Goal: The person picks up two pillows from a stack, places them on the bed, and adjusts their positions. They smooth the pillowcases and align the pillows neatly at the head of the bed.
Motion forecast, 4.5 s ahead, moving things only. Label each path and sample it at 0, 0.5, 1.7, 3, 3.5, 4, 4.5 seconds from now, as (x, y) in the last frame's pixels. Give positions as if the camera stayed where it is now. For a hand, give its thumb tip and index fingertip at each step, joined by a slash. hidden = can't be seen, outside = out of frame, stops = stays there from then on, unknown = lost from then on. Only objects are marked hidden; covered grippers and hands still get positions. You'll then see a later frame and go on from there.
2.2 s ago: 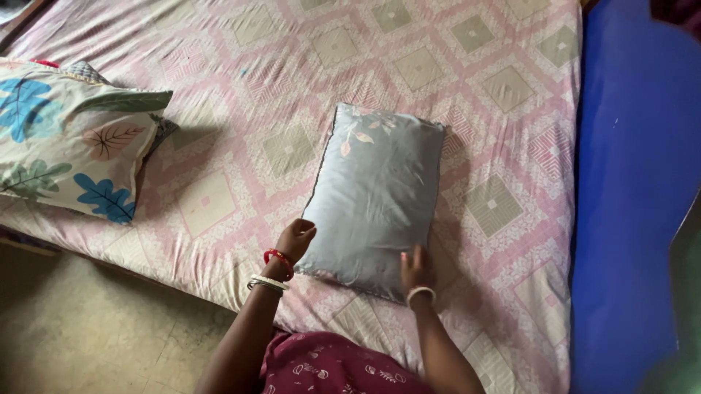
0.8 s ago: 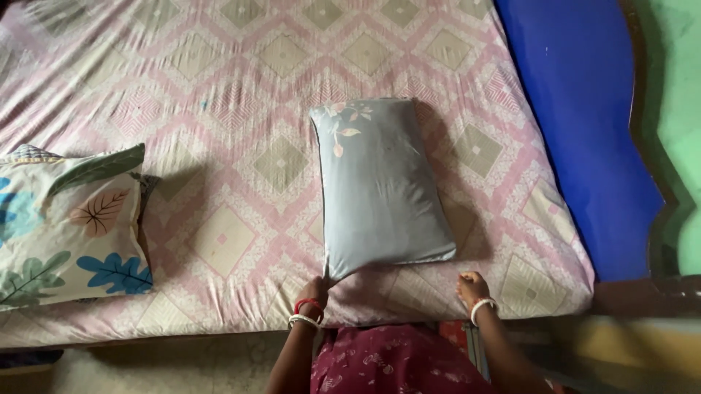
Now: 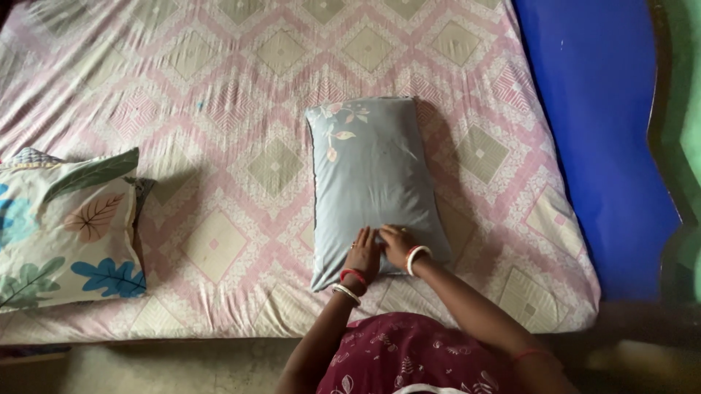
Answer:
grey-blue pillow with pink flower print: (373, 188) (368, 175) (378, 171) (377, 179) (384, 180) (383, 190) (381, 185)
left hand: (379, 248)/(372, 229) (359, 221)/(347, 202) (372, 152)/(363, 135) (353, 197)/(324, 201) (345, 247)/(328, 243) (348, 280)/(338, 260) (329, 276)/(318, 265)
right hand: (384, 242)/(380, 229) (391, 225)/(391, 201) (390, 157)/(392, 139) (402, 196)/(419, 182) (423, 241)/(435, 217) (425, 274)/(429, 244) (446, 267)/(463, 264)

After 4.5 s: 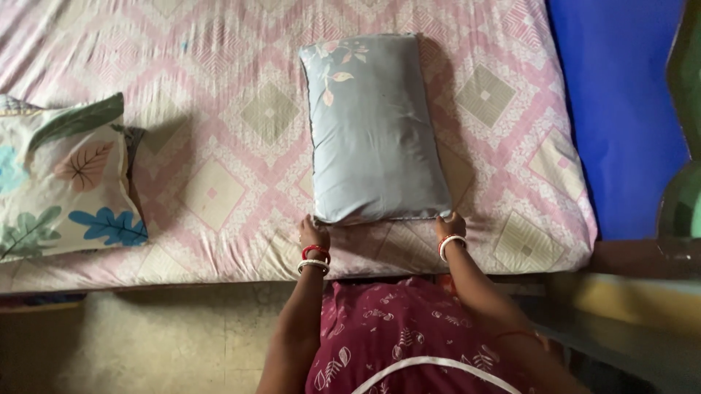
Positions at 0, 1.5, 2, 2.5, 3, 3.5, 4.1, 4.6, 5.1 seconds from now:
grey-blue pillow with pink flower print: (372, 131) (392, 96) outside outside outside outside outside outside outside
left hand: (319, 227)/(308, 216) (368, 167)/(365, 175) (426, 74)/(428, 79) outside (517, 10)/outside outside outside outside outside
right hand: (438, 215)/(454, 213) (444, 125)/(446, 109) (493, 32)/(508, 9) outside outside outside outside outside outside

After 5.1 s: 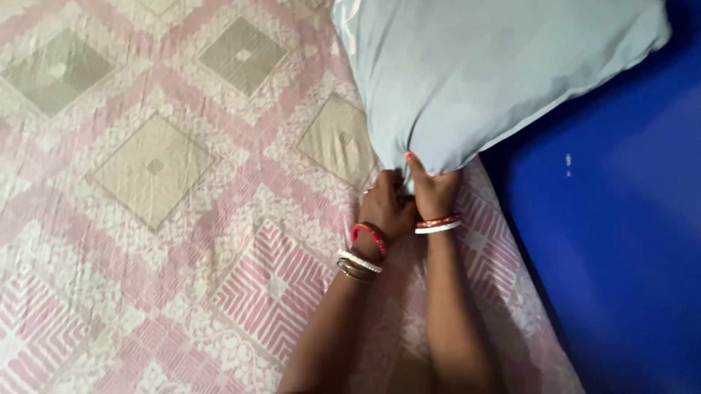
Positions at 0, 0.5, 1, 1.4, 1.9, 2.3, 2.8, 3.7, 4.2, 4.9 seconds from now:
grey-blue pillow with pink flower print: (476, 60) (492, 84) (468, 57) (448, 48) (467, 58) (464, 61) (496, 68) (487, 76) (494, 65) (492, 76)
left hand: (409, 198)/(395, 176) (403, 212)/(403, 205) (425, 213)/(374, 164) (382, 192)/(369, 157) (392, 204)/(375, 150) (381, 195)/(384, 152) (413, 212)/(400, 185) (389, 217)/(388, 207) (433, 206)/(385, 150) (430, 210)/(384, 143)
right hand: (408, 154)/(426, 143) (492, 146)/(540, 123) (439, 147)/(457, 134) (425, 150)/(440, 138) (449, 136)/(469, 120) (444, 140)/(462, 130) (516, 139)/(572, 128) (570, 159)/(642, 138) (425, 144)/(466, 95) (518, 123)/(612, 136)

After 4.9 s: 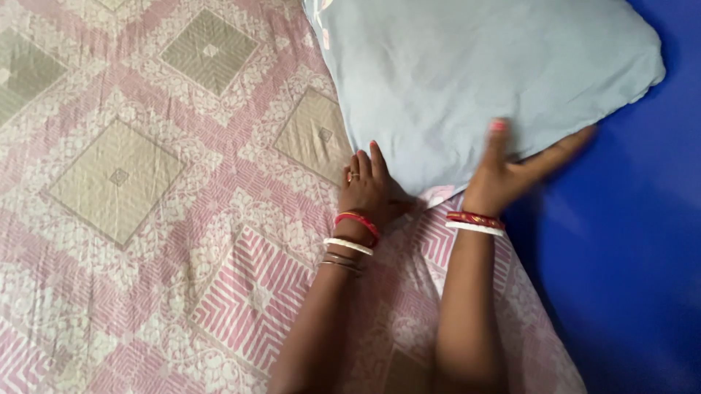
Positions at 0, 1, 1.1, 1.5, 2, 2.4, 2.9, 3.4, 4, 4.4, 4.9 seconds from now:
grey-blue pillow with pink flower print: (471, 74) (470, 68) (462, 65) (490, 29) stops
left hand: (414, 208)/(367, 143) (379, 179)/(348, 141) (373, 184)/(351, 149) (365, 200)/(338, 164) (366, 264)/(345, 227) (369, 339)/(339, 300) (350, 391)/(314, 359) outside outside outside outside
right hand: (497, 121)/(586, 132) (381, 143)/(393, 113) (377, 150)/(378, 124) (367, 173)/(360, 164) (353, 240)/(352, 209) (350, 302)/(363, 261) (366, 340)/(365, 310) outside outside outside outside

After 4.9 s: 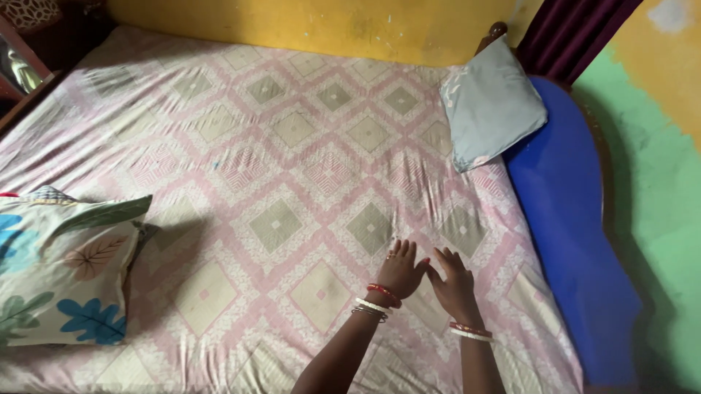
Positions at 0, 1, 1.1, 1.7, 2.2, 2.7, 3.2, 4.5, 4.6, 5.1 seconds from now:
left hand: (426, 261)/(411, 242) (371, 255)/(358, 243) (371, 253)/(354, 237) (343, 256)/(323, 249) (324, 268)/(316, 270) (239, 316)/(222, 311) (175, 353)/(157, 349) (138, 303)/(116, 301) (145, 294)/(127, 293) (154, 279)/(140, 281)
right hand: (429, 270)/(436, 249) (372, 262)/(379, 238) (372, 258)/(378, 234) (346, 261)/(345, 238) (328, 272)/(323, 251) (256, 309)/(251, 282) (197, 340)/(188, 301) (141, 290)/(136, 264) (148, 282)/(144, 257) (157, 265)/(154, 243)

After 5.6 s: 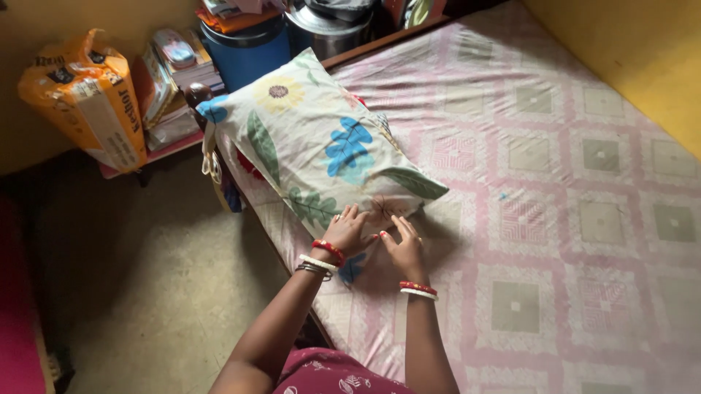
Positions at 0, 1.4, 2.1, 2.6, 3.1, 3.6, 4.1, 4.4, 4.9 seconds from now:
white pillow with colorful leaf print: (323, 159) (331, 167) (428, 219) (587, 331) (494, 350) (488, 381) (481, 392) (492, 384) (492, 372)
left hand: (376, 239)/(367, 213) (305, 199)/(290, 199) (342, 217)/(347, 215) (529, 332)/(545, 312) (402, 305)/(400, 313) (373, 327)/(372, 324) (382, 370)/(385, 370) (409, 363)/(411, 358) (464, 376)/(461, 373)
right hand: (383, 232)/(394, 214) (386, 219)/(388, 219) (481, 312)/(504, 291) (567, 375)/outside outside outside outside outside outside

